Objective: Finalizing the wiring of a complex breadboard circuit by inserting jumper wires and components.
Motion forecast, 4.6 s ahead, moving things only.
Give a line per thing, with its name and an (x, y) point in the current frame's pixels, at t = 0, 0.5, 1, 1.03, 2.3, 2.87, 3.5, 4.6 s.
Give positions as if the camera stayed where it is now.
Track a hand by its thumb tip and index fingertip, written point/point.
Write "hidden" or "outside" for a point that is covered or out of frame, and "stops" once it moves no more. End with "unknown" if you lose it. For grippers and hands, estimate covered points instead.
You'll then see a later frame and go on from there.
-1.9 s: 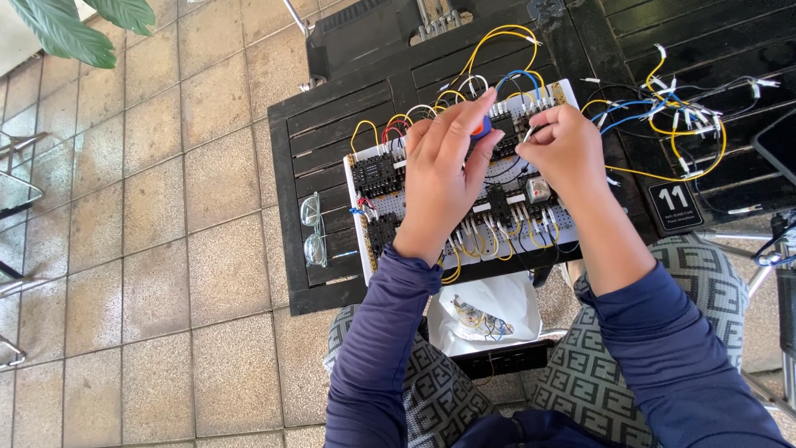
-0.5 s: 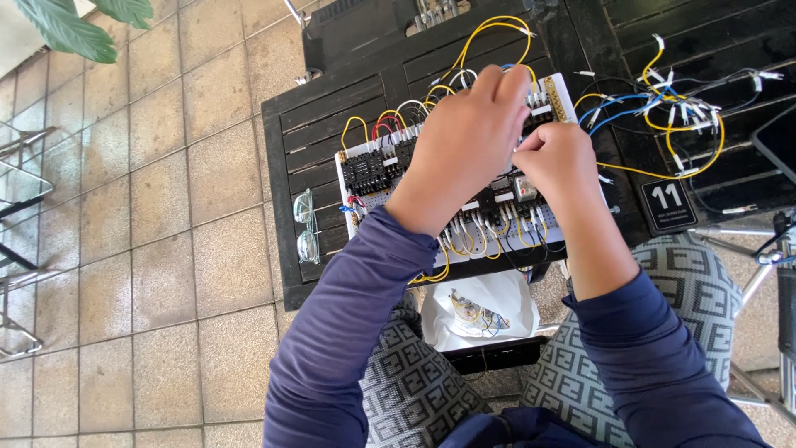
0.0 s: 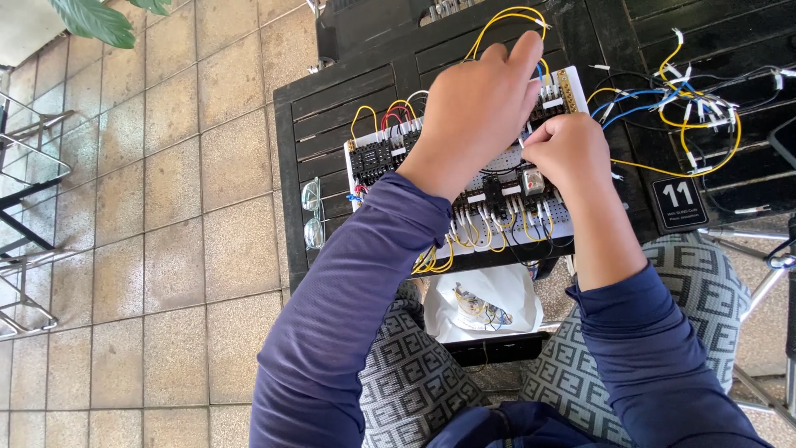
left hand: (533, 84)/(521, 58) (516, 97)/(538, 67) (538, 87)/(540, 85) (548, 92)/(546, 70) (549, 97)/(532, 79) (537, 97)/(542, 47) (512, 103)/(535, 16) (540, 53)/(516, 67)
right hand: (539, 155)/(525, 156) (533, 153)/(551, 160) (532, 154)/(546, 162) (534, 148)/(546, 155) (542, 138)/(560, 155) (536, 148)/(553, 157) (523, 142)/(532, 124) (515, 164)/(525, 126)

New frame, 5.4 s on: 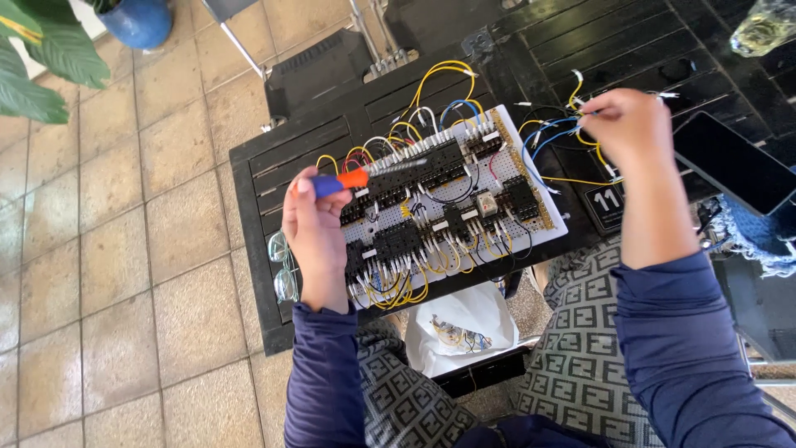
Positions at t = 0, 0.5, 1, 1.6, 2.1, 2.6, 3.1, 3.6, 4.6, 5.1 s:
blue and orange screwdriver: (353, 179) (363, 193) (365, 195) (365, 194) (378, 184) (406, 151) (402, 146) (400, 149) (408, 157) (399, 156)
short yellow jumper wire: hidden hidden hidden (582, 147) (585, 120) (467, 168) (443, 188) (434, 198) stops
left hand: (303, 184)/(316, 172) (314, 192)/(327, 180) (315, 193)/(327, 184) (317, 190)/(326, 181) (353, 185)/(349, 170) (408, 155)/(402, 104) (409, 145)/(402, 109) (407, 145)/(387, 92) (413, 154)/(400, 105) (406, 146)/(392, 112)
right hand: (583, 122)/(581, 111) (543, 152)/(545, 151) (601, 140)/(615, 145) (622, 149)/(616, 162) (610, 129)/(602, 126) (482, 170)/(478, 169) (463, 185)/(462, 191) (445, 193)/(448, 201) (444, 190)/(453, 214) (440, 192)/(453, 218)

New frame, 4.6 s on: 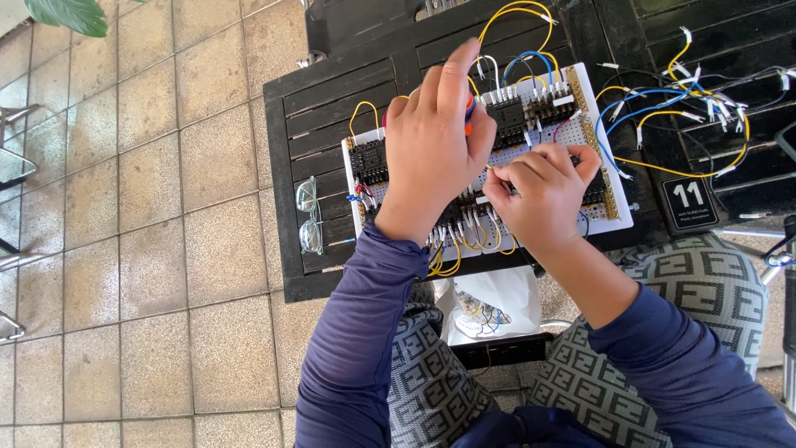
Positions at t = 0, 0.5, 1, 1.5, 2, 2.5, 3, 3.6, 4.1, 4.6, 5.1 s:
blue and orange screwdriver: (469, 115) (459, 112) (458, 113) (452, 110) (462, 114) (457, 114) (463, 115) (462, 117) (461, 116) (464, 114) (471, 114)
left hand: (476, 111)/(472, 46) (468, 100)/(459, 55) (468, 93)/(453, 55) (462, 92)/(448, 56) (491, 93)/(462, 76) (475, 90)/(455, 66) (478, 98)/(468, 52) (477, 91)/(466, 67) (478, 91)/(462, 62) (470, 95)/(466, 66) (492, 100)/(483, 45)

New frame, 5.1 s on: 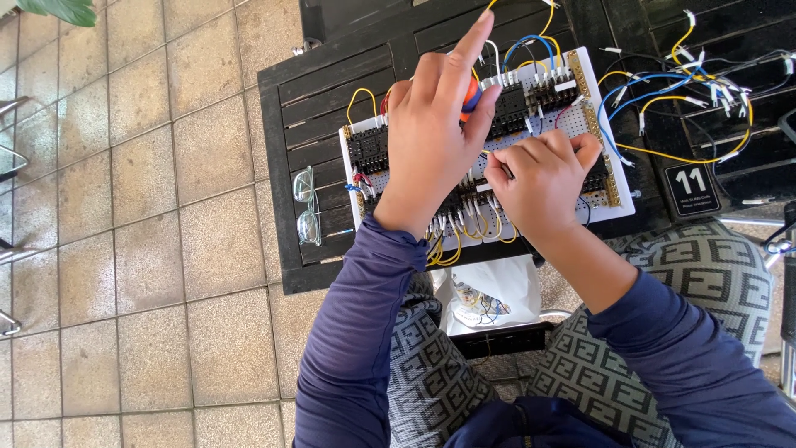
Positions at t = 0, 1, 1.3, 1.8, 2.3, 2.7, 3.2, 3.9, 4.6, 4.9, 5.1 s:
blue and orange screwdriver: (471, 98) (467, 90) (468, 90) (457, 87) (454, 101) (475, 113) (485, 118) (478, 115) (467, 108) (474, 106) hidden
short yellow jumper wire: (486, 153) (483, 153) (484, 152) (487, 157) (487, 160) (497, 138) (504, 139) (504, 144) (494, 155) hidden hidden
left hand: (492, 84)/(484, 25) (454, 91)/(468, 38) (473, 80)/(476, 43) (472, 95)/(463, 34) (470, 107)/(464, 58) (488, 117)/(486, 95) (493, 123)/(490, 101) (498, 119)/(484, 98) (479, 106)/(465, 90) (488, 111)/(482, 86) (507, 117)/(526, 59)
right hand: (503, 143)/(509, 170) (504, 141)/(506, 167) (506, 142)/(507, 169) (513, 162)/(512, 167) (495, 177)/(500, 171) (508, 125)/(504, 128) (508, 127)/(523, 108) (507, 128)/(525, 116) (508, 138)/(517, 129) (507, 142)/(518, 127) (526, 124)/(523, 136)

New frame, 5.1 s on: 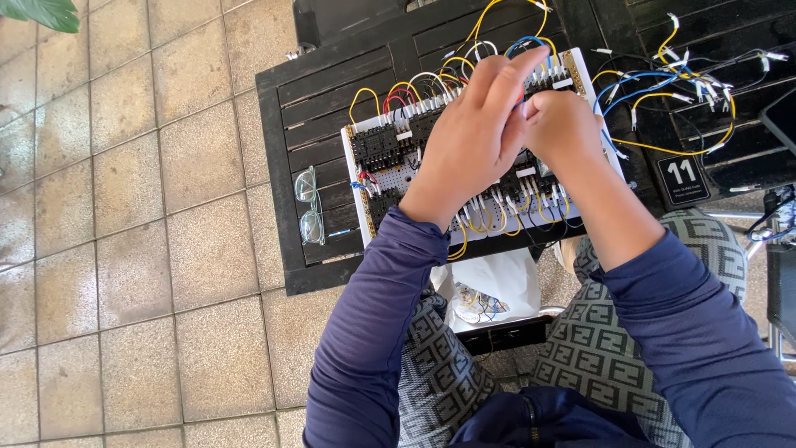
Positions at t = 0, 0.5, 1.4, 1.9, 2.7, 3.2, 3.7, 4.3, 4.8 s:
left hand: (518, 108)/(539, 51) (522, 88)/(520, 34) (511, 94)/(516, 32) (519, 85)/(510, 55) (523, 72)/(509, 49) (506, 79)/(502, 44) (529, 72)/(513, 49) (518, 90)/(521, 36) (520, 87)/(515, 36)
right hand: (528, 119)/(525, 132) (518, 94)/(548, 134) (528, 130)/(554, 130) (530, 123)/(549, 132) (522, 131)/(550, 130) (523, 134)/(548, 133) (520, 124)/(541, 130) (526, 112)/(538, 132) (524, 113)/(532, 117)

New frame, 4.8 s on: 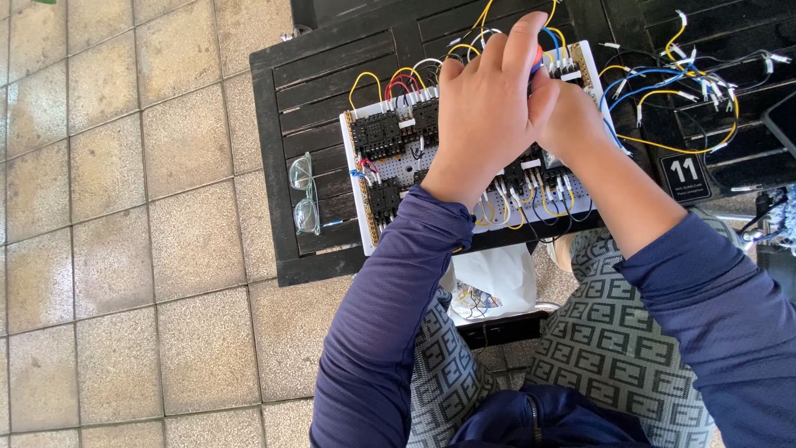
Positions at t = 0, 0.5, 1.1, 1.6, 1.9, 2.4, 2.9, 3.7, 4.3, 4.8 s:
blue and orange screwdriver: (536, 62) (537, 71) (532, 68) hidden hidden hidden (528, 78) (521, 84) (534, 72) (537, 64)
left hand: (536, 74)/(535, 19) (560, 61)/(534, 44) (535, 68)/(534, 11) (560, 64)/(536, 37) (544, 61)/(537, 33) (545, 60)/(531, 21) (535, 71)/(536, 8) (534, 69)/(531, 3) (543, 74)/(559, 27) (562, 59)/(573, 32)
right hand: (531, 105)/(540, 109) (530, 108)/(555, 116) (531, 100)/(542, 120) (526, 106)/(535, 110) (535, 103)/(547, 115) (529, 108)/(538, 107) (521, 113)/(525, 101) (515, 113)/(531, 111) (525, 100)/(527, 112) (530, 109)/(530, 115)

